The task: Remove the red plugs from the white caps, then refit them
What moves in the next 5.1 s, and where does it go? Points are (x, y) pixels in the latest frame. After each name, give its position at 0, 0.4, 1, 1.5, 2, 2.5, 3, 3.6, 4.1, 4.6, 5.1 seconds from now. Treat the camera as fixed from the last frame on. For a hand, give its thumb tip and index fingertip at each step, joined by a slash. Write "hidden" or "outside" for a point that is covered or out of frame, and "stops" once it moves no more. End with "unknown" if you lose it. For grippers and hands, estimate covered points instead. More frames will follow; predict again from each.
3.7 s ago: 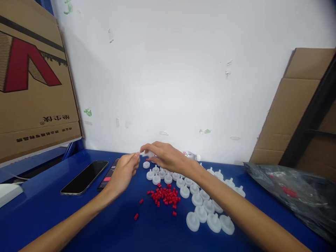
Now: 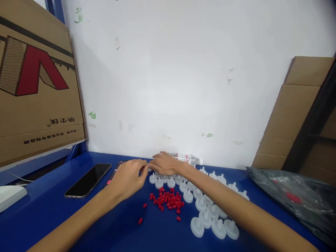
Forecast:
left hand: (147, 167)/(145, 176) (142, 157)/(143, 161) (144, 154)/(137, 170) (160, 202)/(161, 204) (159, 179)/(160, 189) (153, 173)/(156, 169) (153, 170)/(155, 159) (155, 170)/(158, 165) (154, 171)/(154, 161) (144, 174)/(144, 161) (142, 180)/(147, 170)
right hand: (147, 165)/(152, 170) (147, 165)/(148, 161) (157, 161)/(157, 163) (147, 163)/(154, 170) (225, 161)/(217, 162) (234, 171)/(219, 170) (232, 171)/(217, 172) (232, 171)/(217, 172) (231, 173)/(216, 173) (232, 171)/(217, 173) (232, 178)/(226, 178)

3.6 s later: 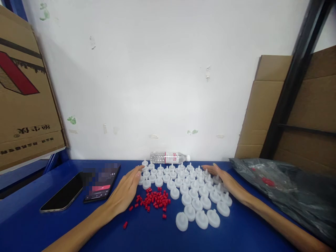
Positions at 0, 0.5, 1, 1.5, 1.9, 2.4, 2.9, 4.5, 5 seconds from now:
left hand: (139, 172)/(144, 167) (139, 173)/(140, 163) (131, 177)/(131, 164) (129, 183)/(134, 172) (129, 183)/(135, 172) (130, 183)/(135, 173) (130, 183)/(135, 173) (124, 190)/(135, 173) (124, 190)/(136, 174)
right hand: (214, 164)/(202, 167) (212, 167)/(200, 168) (213, 164)/(201, 168) (215, 171)/(211, 171) (215, 173)/(210, 174) stops

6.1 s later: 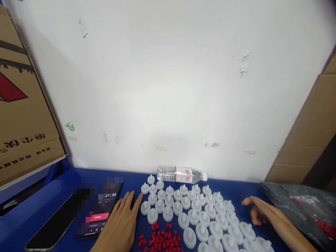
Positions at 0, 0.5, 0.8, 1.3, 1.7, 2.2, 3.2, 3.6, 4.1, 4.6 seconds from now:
left hand: (127, 218)/(142, 195) (131, 213)/(142, 192) (131, 217)/(143, 194) (131, 222)/(142, 210) (130, 223)/(141, 211) (132, 222)/(144, 208) stops
right hand: (251, 197)/(243, 205) (252, 201)/(242, 206) (253, 207)/(242, 212) (256, 217)/(241, 219) (255, 219)/(241, 221) (254, 219)/(240, 220) (250, 220)/(240, 221) (249, 222)/(239, 219) stops

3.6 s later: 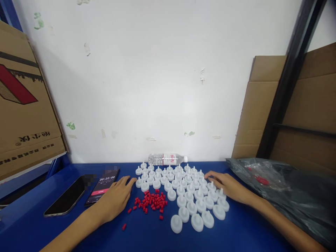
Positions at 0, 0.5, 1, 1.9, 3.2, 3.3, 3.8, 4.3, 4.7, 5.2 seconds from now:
white plastic cap: hidden (221, 197) (221, 197) (221, 197) (221, 200) (223, 196) (220, 168) (217, 168) (215, 172) (203, 179)
small red plug: (124, 227) (124, 227) (124, 227) (124, 227) (127, 224) hidden hidden hidden hidden (155, 224)
left hand: (128, 189)/(137, 182) (129, 189)/(137, 182) (129, 189)/(137, 181) (130, 189)/(137, 181) (126, 231)/(109, 239) (131, 227)/(108, 238) (130, 226)/(116, 228) (137, 220)/(131, 229) (147, 224)/(142, 234) (153, 223)/(150, 230)
right hand: (209, 178)/(205, 180) (209, 178)/(205, 179) (209, 179)/(206, 179) (209, 179)/(205, 179) (226, 199)/(222, 191) (225, 198)/(223, 195) (221, 166)/(219, 166) (218, 164)/(218, 165) (213, 173)/(211, 172) (208, 182)/(200, 178)

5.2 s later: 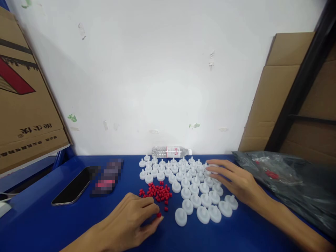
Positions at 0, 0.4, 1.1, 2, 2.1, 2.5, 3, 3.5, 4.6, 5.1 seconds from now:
white plastic cap: (209, 172) (198, 210) (182, 232) (187, 234) (187, 235) (223, 162) (226, 174) (228, 173) stops
white plastic cap: (232, 202) (232, 202) (232, 202) (232, 202) (232, 202) (232, 202) (232, 202) (232, 202) (186, 216) (187, 224)
small red plug: (159, 215) (161, 215) (169, 231) (202, 181) (205, 177) (216, 161) (222, 164) (229, 168) stops
small red plug: (166, 209) (166, 209) (166, 209) (166, 209) (166, 209) (166, 209) (166, 210) (166, 209) hidden (174, 221)
left hand: (158, 215)/(155, 222) (161, 215)/(155, 222) (169, 228)/(162, 239) unknown
right hand: (215, 175)/(207, 171) (195, 220)/(182, 208) (182, 239)/(176, 230) unknown

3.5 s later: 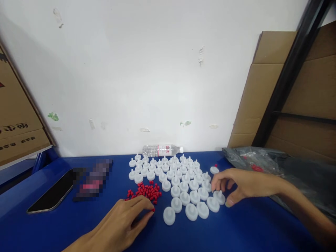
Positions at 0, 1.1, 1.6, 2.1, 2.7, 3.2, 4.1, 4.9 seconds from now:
white plastic cap: (219, 198) (170, 218) (171, 227) (169, 231) (220, 153) (213, 164) stops
white plastic cap: (213, 204) (213, 204) (213, 204) (213, 204) (213, 204) (213, 204) (218, 205) (172, 222)
small red plug: (154, 210) hidden (157, 225) (157, 232) (216, 151) (215, 159) stops
small red plug: hidden (155, 202) (155, 202) (155, 202) (155, 202) (154, 210) (153, 208) (157, 217)
left hand: (151, 212)/(155, 213) (150, 222)/(158, 220) (156, 229)/(163, 220) (157, 230)/(160, 233) (150, 209)/(157, 201) (151, 212)/(155, 213) (151, 210)/(155, 211) (158, 224)/(167, 219)
right hand: (231, 210)/(215, 193) (172, 226)/(165, 207) (167, 246)/(162, 213) (166, 240)/(161, 221) (215, 154)/(215, 154) (213, 159)/(214, 161) (220, 202)/(216, 201) (168, 238)/(165, 215)

